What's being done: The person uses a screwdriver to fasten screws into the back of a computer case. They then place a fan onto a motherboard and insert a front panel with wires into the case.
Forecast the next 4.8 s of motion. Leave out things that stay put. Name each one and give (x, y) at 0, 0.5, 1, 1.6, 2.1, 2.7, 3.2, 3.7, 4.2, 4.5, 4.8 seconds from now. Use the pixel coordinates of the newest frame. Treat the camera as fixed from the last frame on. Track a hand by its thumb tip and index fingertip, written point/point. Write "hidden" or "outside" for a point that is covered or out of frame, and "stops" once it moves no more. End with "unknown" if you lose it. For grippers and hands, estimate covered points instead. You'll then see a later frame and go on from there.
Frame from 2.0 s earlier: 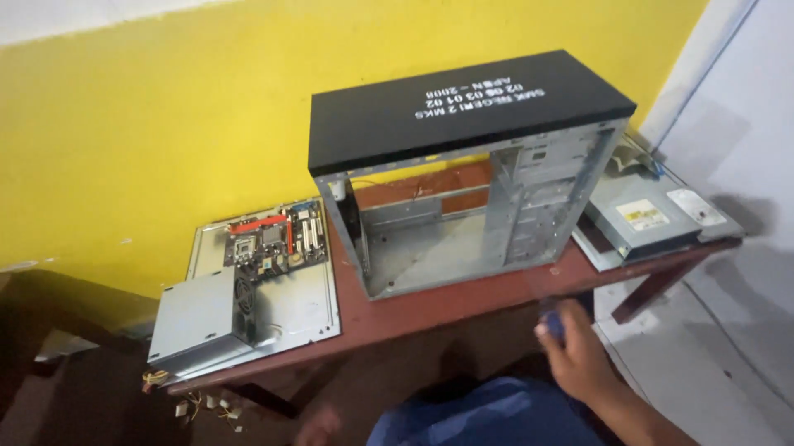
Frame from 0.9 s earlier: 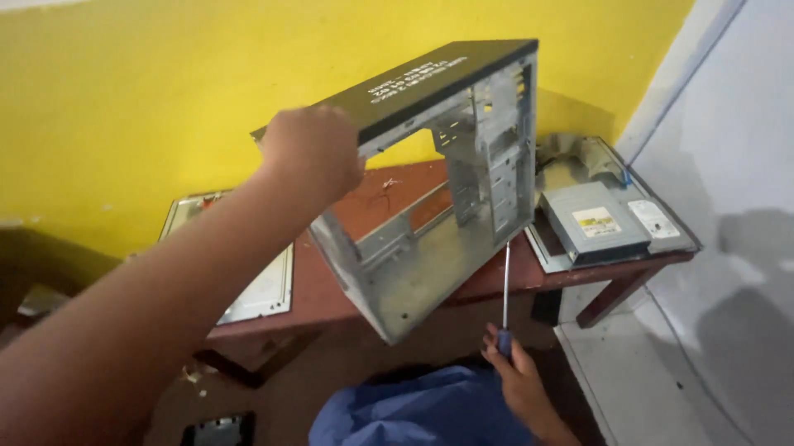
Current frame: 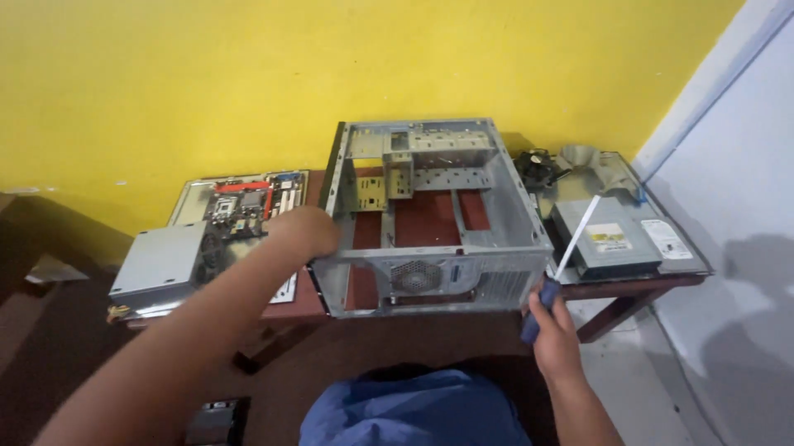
blue-handled screwdriver: (555, 278) (510, 389) (470, 404) (467, 372) (471, 376) (468, 379) stops
left hand: (323, 234)/(314, 241) (348, 248)/(322, 241) (411, 257)/(399, 269) (432, 274)/(427, 283) (457, 297)/(467, 293) (463, 305)/(472, 294) (451, 303)/(466, 295) (453, 305)/(467, 295) (450, 302)/(464, 292) (457, 301)/(466, 301) (455, 302)/(466, 294)
right hand: (535, 298)/(528, 285) (505, 412)/(491, 413) (473, 433)/(464, 438) (464, 399)/(456, 406) (484, 393)/(452, 397) (464, 396)/(458, 404) (453, 421)/(450, 413) (455, 425)/(451, 421) (471, 411)/(442, 405) (465, 423)/(459, 412) (472, 410)/(445, 401)

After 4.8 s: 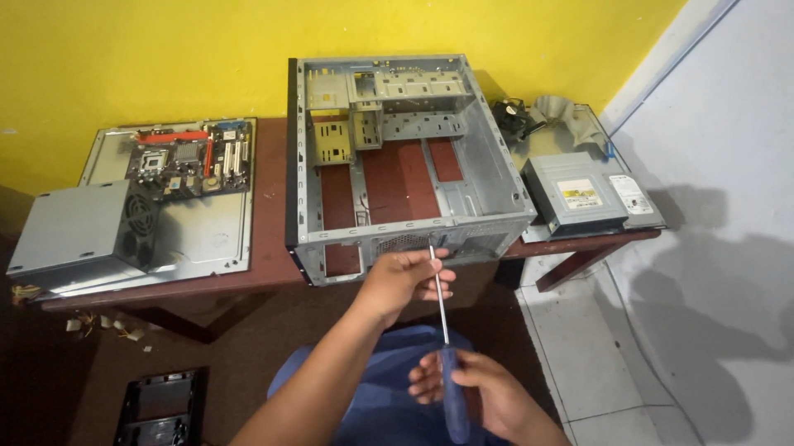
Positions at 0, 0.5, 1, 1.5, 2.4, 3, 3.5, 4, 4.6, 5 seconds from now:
blue-handled screwdriver: (447, 343) (439, 343) (439, 343) (435, 341) (450, 337) (440, 335) (436, 339) (434, 354) (419, 366) (421, 363)
small silver screw: hidden hidden hidden hidden (431, 236) (429, 234) (429, 235) (425, 250) (337, 262) (286, 269)
left hand: (436, 262)/(446, 252) (436, 268)/(443, 249) (434, 265)/(445, 247) (428, 261)/(448, 242) (438, 259)/(448, 252) (437, 256)/(442, 247) (426, 255)/(438, 241) (421, 249)/(435, 254) (285, 265)/(277, 264) (338, 298)/(333, 302)
right hand: (453, 371)/(424, 362) (429, 387)/(425, 372) (446, 372)/(423, 365) (447, 364)/(420, 370) (450, 364)/(442, 360) (428, 378)/(431, 367) (451, 386)/(420, 364) (433, 410)/(431, 402) (431, 399)/(419, 394) (423, 398)/(414, 399)

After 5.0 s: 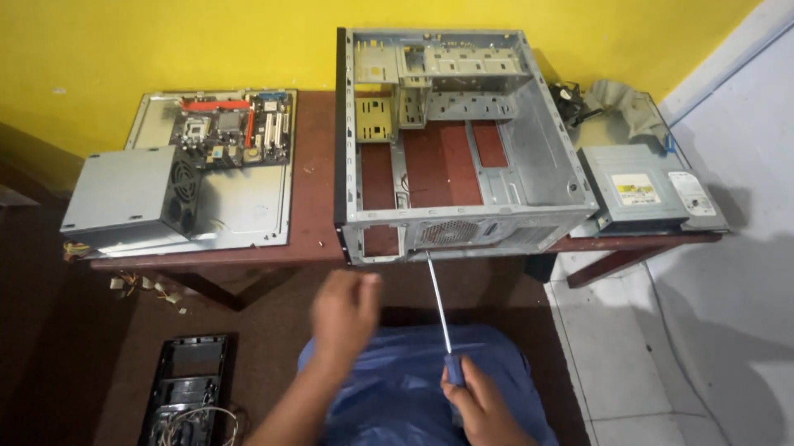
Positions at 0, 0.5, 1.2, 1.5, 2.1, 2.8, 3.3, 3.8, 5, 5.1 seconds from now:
blue-handled screwdriver: (449, 351) (444, 347) (431, 350) stops
left hand: (371, 279)/(365, 283) (426, 272)/(424, 260) (420, 268)/(424, 261) (432, 272)/(430, 270) (420, 266)/(436, 257) (421, 267)/(436, 256) (427, 267)/(434, 272) (422, 270)/(436, 264) (424, 270)/(432, 261) (420, 270)/(432, 258)
right hand: (449, 387)/(440, 386) (444, 386)/(434, 381) (444, 387)/(409, 370) (430, 391)/(424, 373) (433, 387)/(415, 375) (433, 386)/(410, 381) (429, 384)/(423, 377) (432, 389)/(413, 365) (427, 378)/(414, 376) (434, 388)/(410, 371)

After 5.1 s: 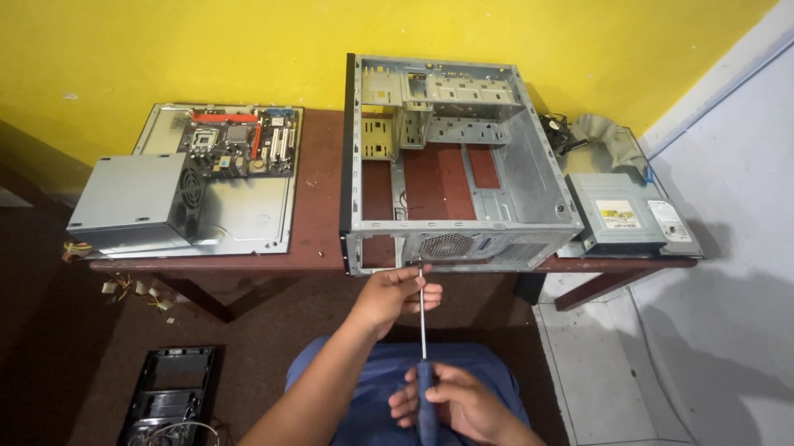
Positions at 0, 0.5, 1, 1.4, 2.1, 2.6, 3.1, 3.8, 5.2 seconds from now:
blue-handled screwdriver: (424, 357) (433, 367) (446, 379) (449, 381) (474, 358) (475, 357) (473, 358) (474, 356) (482, 358)
small silver screw: (421, 263) hidden hidden hidden (320, 251) stops
left hand: (419, 280)/(430, 270) (407, 270)/(418, 275) (317, 254)/(309, 253) (325, 247)/(313, 249) (444, 303)/(438, 300) (475, 295)/(463, 272) (469, 288)/(471, 273) (469, 287)/(481, 270) (470, 286)/(477, 280)
right hand: (429, 393)/(406, 377) (429, 417)/(426, 396) (448, 421)/(442, 405) (451, 420)/(442, 406) (464, 387)/(461, 382) (467, 386)/(462, 380) (483, 382)/(451, 363) (486, 380)/(453, 371) (477, 373)/(463, 366)

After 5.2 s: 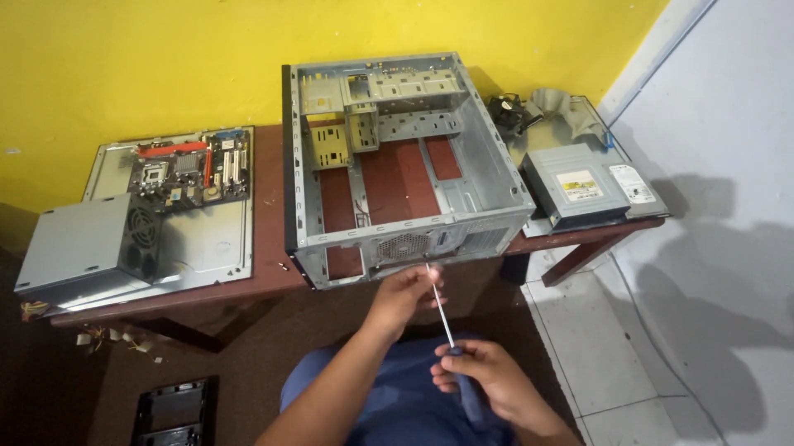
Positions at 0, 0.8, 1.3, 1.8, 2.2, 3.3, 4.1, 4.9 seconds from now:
blue-handled screwdriver: (453, 346) (455, 348) (450, 351) (450, 377) (431, 372) (406, 348) stops
small silver screw: (427, 261) (428, 261) (428, 262) hidden hidden (254, 273) stops
left hand: (433, 276)/(441, 270) (430, 272)/(439, 264) (420, 256)/(434, 260) (310, 296)/(306, 298) (281, 272)/(271, 273) (388, 277)/(394, 261) (387, 277)/(389, 260) (393, 270)/(399, 255)
right hand: (448, 361)/(437, 355) (451, 357)/(437, 349) (450, 361)/(438, 349) (457, 390)/(441, 386) (438, 379)/(422, 380) (411, 354)/(396, 352) (412, 350)/(395, 350) (394, 368)/(392, 370)

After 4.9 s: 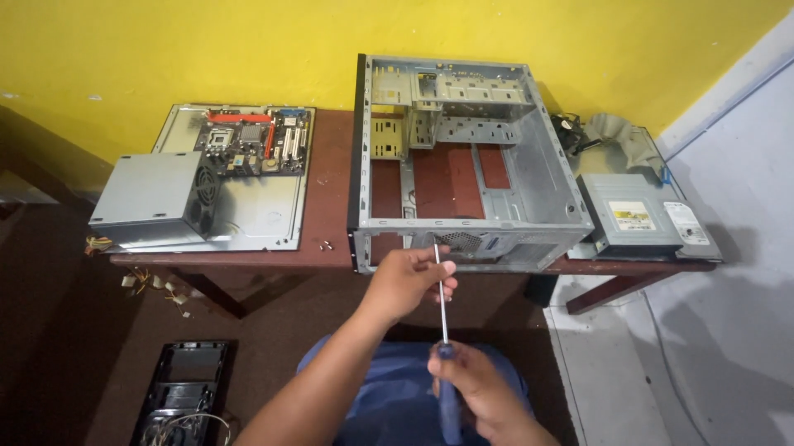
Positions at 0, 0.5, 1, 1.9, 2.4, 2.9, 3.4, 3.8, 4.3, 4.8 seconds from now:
blue-handled screwdriver: (445, 342) (434, 341) (438, 344) (458, 339) (438, 336) (447, 340) (456, 337) (447, 340) (447, 347) (438, 297)
left hand: (447, 267)/(452, 254) (428, 232)/(412, 253) (428, 222)/(424, 230) (428, 220)/(423, 229) (427, 218)/(423, 227) (427, 221)/(422, 225) (428, 221)/(423, 225) (421, 224)/(427, 220) stops
right hand: (433, 363)/(430, 365) (440, 381)/(411, 361) (442, 385)/(421, 372) (462, 333)/(453, 376) (437, 337)/(424, 333) (449, 303)/(432, 303) (456, 274)/(434, 283) (434, 279)/(434, 281) (436, 282)/(446, 298) (438, 233)/(444, 251)

